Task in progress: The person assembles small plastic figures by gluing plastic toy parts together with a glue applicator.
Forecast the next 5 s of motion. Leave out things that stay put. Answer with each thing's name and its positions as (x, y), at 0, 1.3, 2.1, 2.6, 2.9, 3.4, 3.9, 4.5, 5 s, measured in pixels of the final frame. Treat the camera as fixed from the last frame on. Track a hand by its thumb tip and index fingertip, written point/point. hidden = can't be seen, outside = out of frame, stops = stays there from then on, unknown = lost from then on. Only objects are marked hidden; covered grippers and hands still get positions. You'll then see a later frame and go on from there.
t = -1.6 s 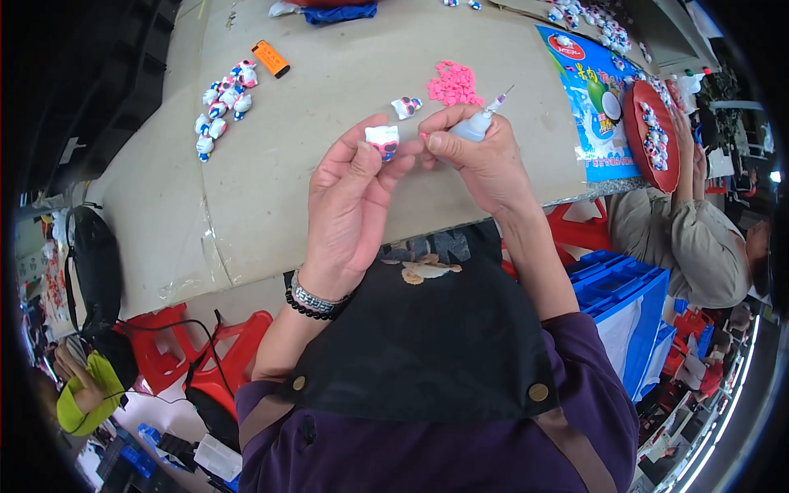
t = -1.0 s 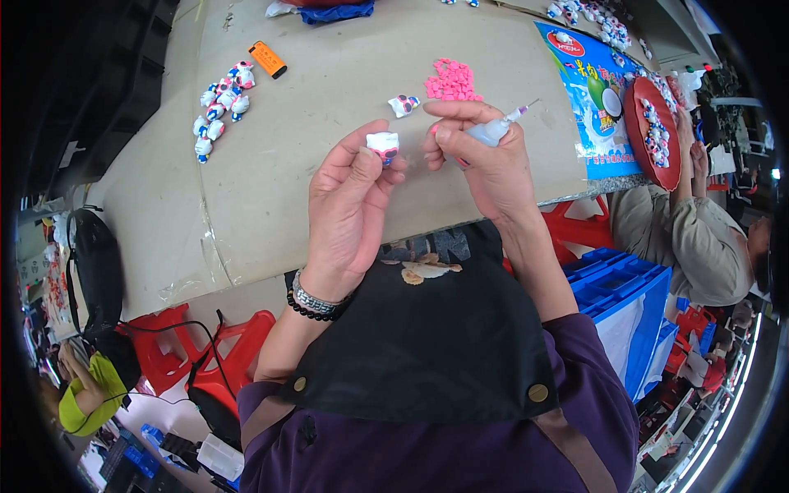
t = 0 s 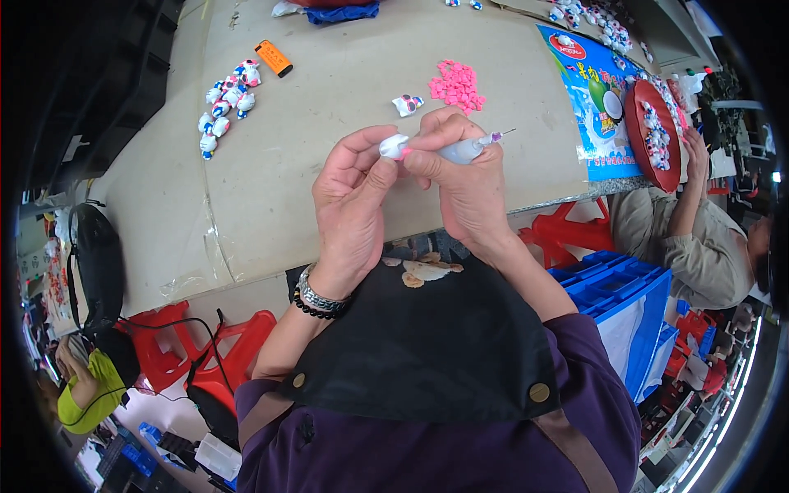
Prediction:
glue bottle with needle tip: (464, 150) (465, 150) (528, 120) (521, 61) (497, 100) (492, 129) (503, 152) (501, 161) (505, 162)
small white, pink and blue toy figure: (393, 148) (397, 159) (276, 128) (260, 129) stops
small white, pink and blue toy figure: (407, 105) (407, 105) (407, 105) (413, 103) (396, 102) (389, 148) (399, 157) stops
left hand: (390, 155)/(386, 128) (409, 164)/(416, 144) (286, 134)/(279, 119) (418, 112)/(416, 85) (416, 113)/(407, 102) (407, 157)/(391, 111) (408, 162)/(406, 131) (414, 172)/(401, 136) (409, 173)/(394, 135)
right hand: (403, 157)/(417, 149) (422, 163)/(447, 142) (488, 117)/(509, 92) (494, 68)/(500, 42) (483, 114)/(485, 85) (482, 139)/(505, 114) (500, 152)/(518, 131) (487, 166)/(506, 148) (490, 167)/(513, 148)

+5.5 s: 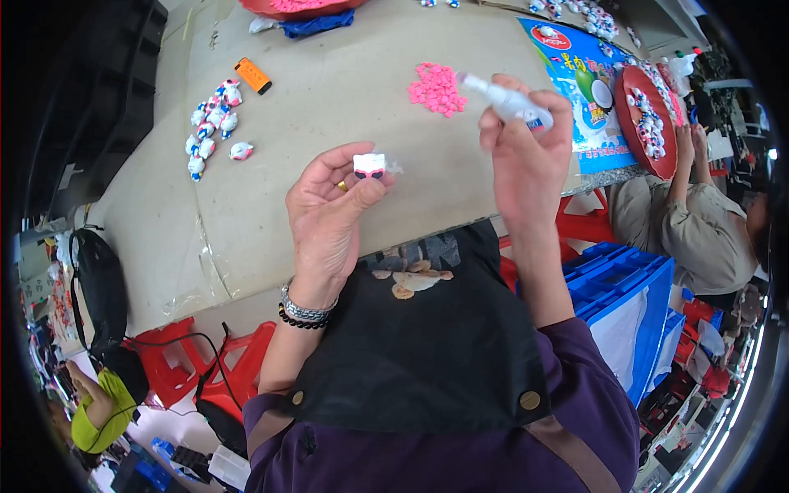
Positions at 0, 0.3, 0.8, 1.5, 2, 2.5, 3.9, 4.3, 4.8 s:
glue bottle with needle tip: (515, 106) (495, 71) (475, 81) (510, 114) (489, 129) (484, 145) (444, 162) (420, 161) (437, 151)
small white, pink and blue toy figure: (369, 166) (381, 169) (384, 171) (398, 155) (388, 151) (380, 149) (390, 164) (381, 164) (393, 161)
tiny pink plastic part: hidden hidden hidden (473, 110) (442, 133) (429, 142) hidden hidden hidden
left hand: (381, 181)/(367, 145) (382, 181)/(379, 149) (381, 180)/(382, 149) (396, 163)/(397, 135) (391, 161)/(386, 132) (390, 164)/(377, 129) (388, 172)/(385, 153) (370, 171)/(370, 149) (389, 180)/(379, 148)
right hand: (513, 112)/(532, 89) (474, 79)/(484, 60) (462, 89)/(465, 77) (480, 108)/(473, 103) (447, 131)/(444, 124) (426, 146)/(433, 129) (398, 174)/(407, 164) (384, 177)/(392, 172) (395, 162)/(419, 133)

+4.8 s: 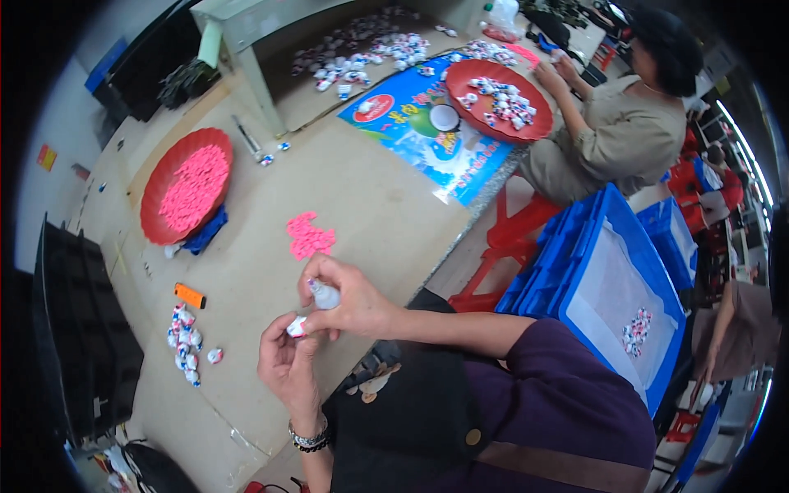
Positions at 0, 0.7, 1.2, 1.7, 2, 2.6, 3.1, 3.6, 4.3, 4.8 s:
glue bottle with needle tip: (325, 295) (406, 124) (403, 120) (409, 138) (404, 132) (383, 125) (370, 74) (381, 54) (360, 61) (365, 69)
small white, pink and blue toy figure: (297, 327) (222, 336) (212, 328) stops
handful of white toy figures: hidden hidden hidden hidden hidden hidden (333, 75) (333, 75) (326, 78) (344, 87)
left hand: (310, 334)/(291, 315) (222, 345)/(215, 328) (266, 327)/(258, 312) (301, 314)/(297, 304) (304, 315)/(300, 306) (305, 315)/(301, 307) (296, 313)/(292, 302) (368, 131)/(322, 91) (310, 101)/(313, 84) (346, 96)/(338, 76)
right hand: (303, 322)/(306, 291) (394, 136)/(395, 124) (382, 133)/(383, 131) (384, 145)/(387, 144) (382, 140)/(387, 140) (378, 133)/(378, 130) (357, 80)/(365, 65) (360, 59)/(357, 53) (348, 72)/(340, 65) (354, 83)/(342, 70)

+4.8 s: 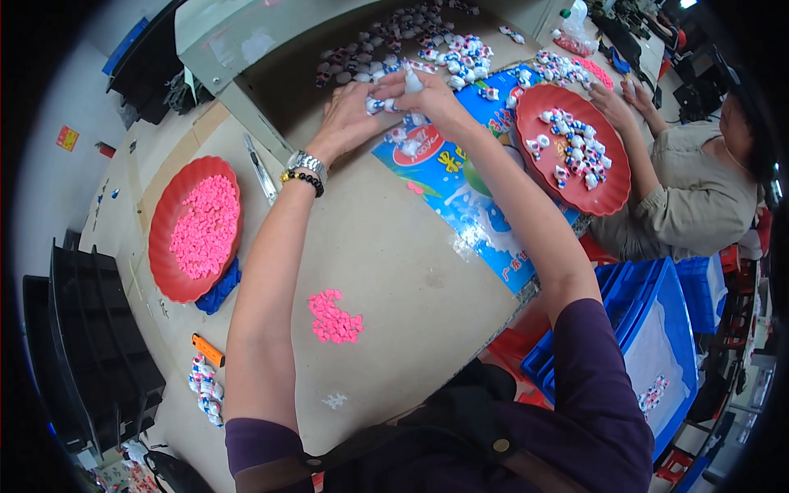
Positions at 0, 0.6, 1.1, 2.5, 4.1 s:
glue bottle with needle tip: (413, 84) (488, 116) (435, 208) (329, 181) (366, 403)
handful of white toy figures: (385, 108) (420, 148) (400, 161) (309, 364) (303, 398)
left hand: (387, 119)/(377, 88) (433, 166)/(430, 134) (403, 164)/(405, 148) (312, 360)/(301, 348) (309, 429)/(292, 403)
right hand: (398, 103)/(383, 82) (462, 126)/(463, 118) (444, 211)/(412, 201) (336, 187)/(334, 182) (369, 412)/(361, 388)

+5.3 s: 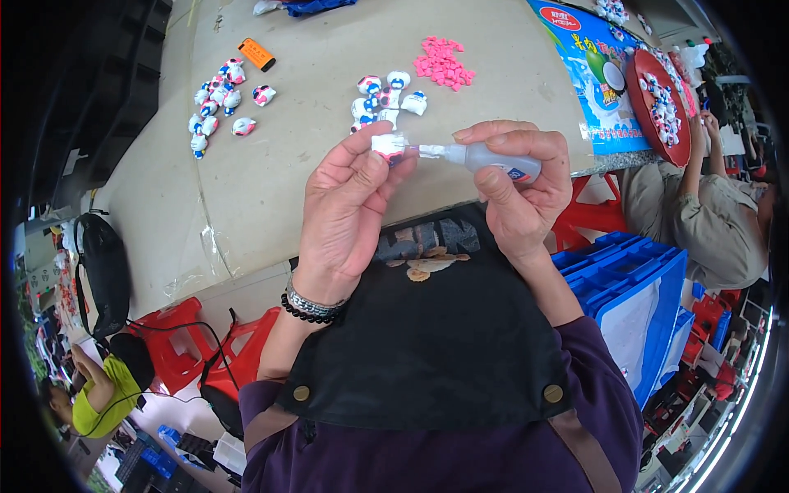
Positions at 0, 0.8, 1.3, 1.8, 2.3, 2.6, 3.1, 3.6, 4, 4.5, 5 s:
glue bottle with needle tip: (496, 160) (495, 157) (541, 77) (485, 66) (493, 121) (452, 153) (459, 148) (458, 152) (465, 146) (437, 132) (411, 120)
small white, pink and blue toy figure: (390, 148) (386, 145) (382, 148) (395, 153) (383, 136) (382, 142) (389, 147) (389, 149) (365, 144) (272, 117) hidden
tiny pink plastic part: hidden hidden hidden hidden (433, 123) (394, 153) (402, 152) (400, 154) hidden hidden hidden
left hand: (377, 153)/(388, 125) (375, 153)/(381, 123) (371, 152)/(382, 130) (380, 158)/(391, 134) (378, 144)/(377, 118) (389, 151)/(377, 121) (395, 161)/(385, 127) (396, 160)/(387, 124) (373, 151)/(365, 126) (283, 123)/(271, 96) (394, 126)/(408, 98)
right hand: (476, 170)/(500, 144) (476, 168)/(497, 142) (528, 87)/(539, 59) (474, 78)/(478, 65) (440, 123)/(442, 115) (403, 153)/(411, 144) (407, 147)/(431, 136) (402, 148)/(426, 138) (410, 145)/(427, 135) (416, 121)/(419, 100) (384, 142)/(388, 123)

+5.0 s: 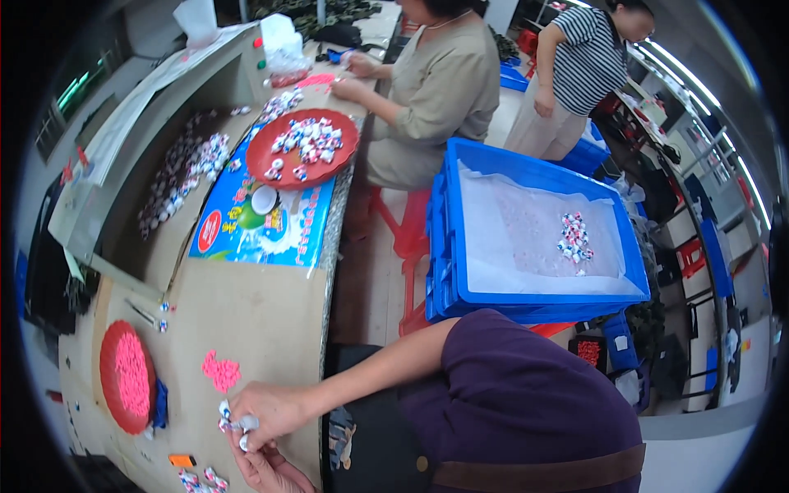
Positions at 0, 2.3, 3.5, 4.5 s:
glue bottle with needle tip: (248, 424) (263, 409) (255, 357) (273, 423)
left hand: (242, 451)/(233, 422) (249, 464)/(239, 443) (255, 459)/(249, 439) (264, 449)/(249, 436)
right hand: (256, 448)/(246, 437) (273, 408)/(253, 410) (254, 361)/(249, 356) (262, 441)/(257, 434)

